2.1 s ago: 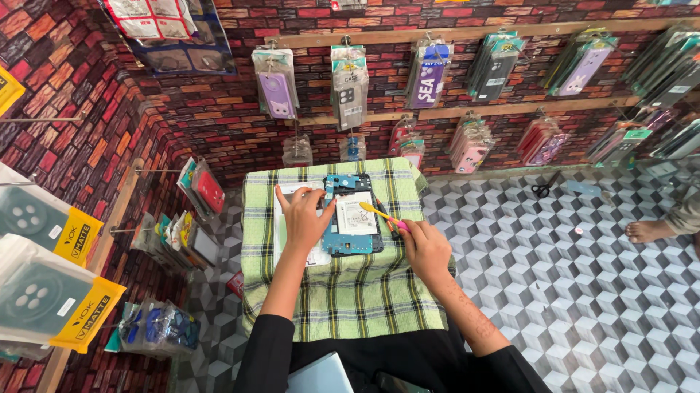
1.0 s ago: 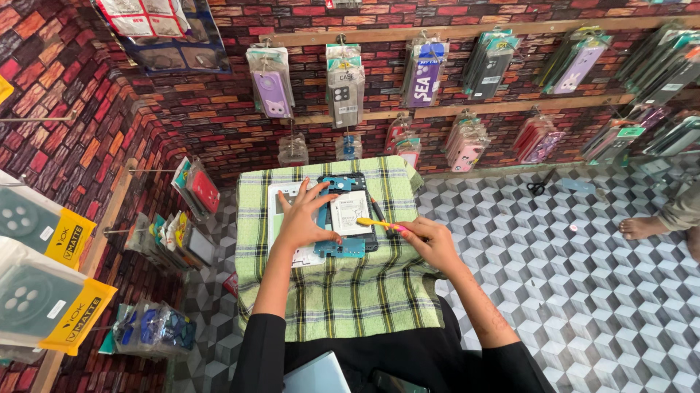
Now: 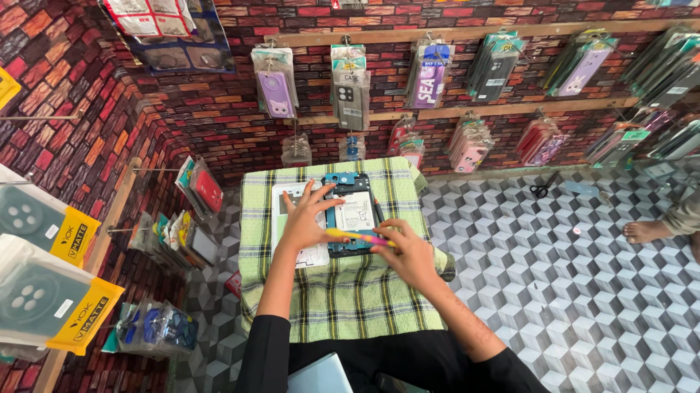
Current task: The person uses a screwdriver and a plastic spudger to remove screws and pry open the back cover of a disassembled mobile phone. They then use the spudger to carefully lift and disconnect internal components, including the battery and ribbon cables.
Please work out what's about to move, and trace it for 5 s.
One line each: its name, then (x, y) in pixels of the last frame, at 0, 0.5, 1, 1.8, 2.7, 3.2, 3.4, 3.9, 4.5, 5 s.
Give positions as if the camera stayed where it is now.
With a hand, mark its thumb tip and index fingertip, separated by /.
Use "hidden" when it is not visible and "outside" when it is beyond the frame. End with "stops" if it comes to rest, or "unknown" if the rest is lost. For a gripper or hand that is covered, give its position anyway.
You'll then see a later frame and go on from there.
yellow and pink toothbrush: (360, 237) (402, 228) (397, 238) (404, 239) (402, 236) (401, 242) (397, 241) (395, 243) (384, 238) (382, 236)
left hand: (347, 249)/(343, 206) (349, 245)/(344, 207) (349, 243)/(344, 207) (349, 245)/(344, 206) (349, 245)/(344, 207) (350, 244)/(345, 211) (350, 244)/(344, 207) (349, 244)/(325, 181) stops
right hand: (374, 250)/(378, 232) (418, 230)/(415, 224) (413, 239)/(410, 231) (421, 238)/(419, 231) (420, 236)/(417, 231) (419, 240)/(417, 234) (415, 240)/(413, 233) (412, 241)/(410, 235) (402, 239)/(402, 233) (400, 239)/(398, 233)

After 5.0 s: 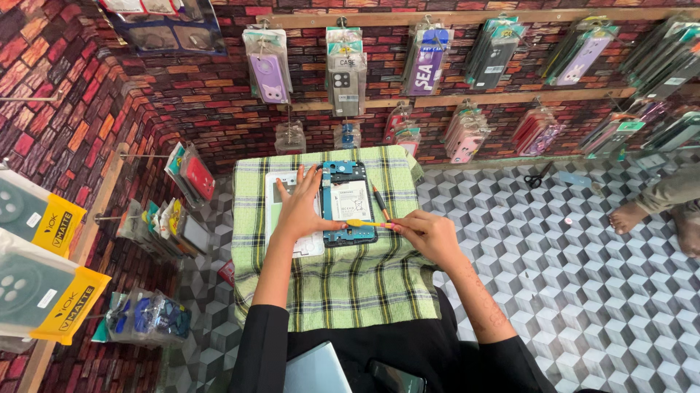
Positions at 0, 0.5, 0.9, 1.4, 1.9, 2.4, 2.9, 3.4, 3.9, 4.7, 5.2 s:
yellow and pink toothbrush: (378, 225) (382, 221) (387, 223) (395, 229) (387, 225) (394, 229) (371, 233) (371, 230) (375, 222) (386, 219) (375, 222)
left hand: (345, 235)/(318, 171) (343, 221)/(320, 176) (344, 222)/(323, 179) (344, 223)/(324, 179) (343, 223)/(324, 180) (345, 225)/(325, 181) (345, 225)/(325, 181) (346, 225)/(326, 183) (345, 218)/(326, 182) (344, 224)/(330, 184) (341, 227)/(330, 184)
right hand: (397, 228)/(395, 221) (399, 226)/(398, 217) (404, 226)/(404, 220) (412, 227)/(412, 222) (406, 226)/(404, 220) (411, 227)/(409, 223) (388, 234)/(387, 227) (388, 232)/(387, 224) (392, 227)/(391, 218) (403, 223)/(403, 217) (392, 227)/(392, 219)

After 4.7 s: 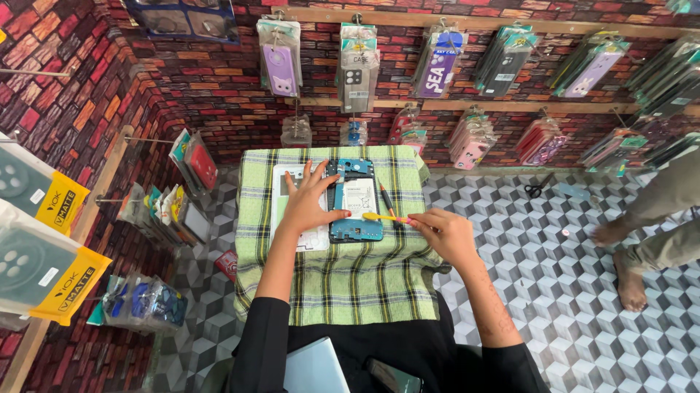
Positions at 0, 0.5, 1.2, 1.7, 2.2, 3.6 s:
yellow and pink toothbrush: (394, 218) (384, 221) (365, 223) (361, 225) (360, 232) (368, 232)
left hand: (350, 220)/(339, 179) (347, 224)/(338, 179) (341, 209)/(339, 180) (341, 210)/(340, 181) (341, 210)/(339, 182) (345, 218)/(338, 182)
right hand: (411, 223)/(411, 217) (400, 227)/(400, 219) (380, 230)/(382, 223) (377, 231)/(378, 223) (380, 235)/(378, 227) (386, 236)/(383, 228)

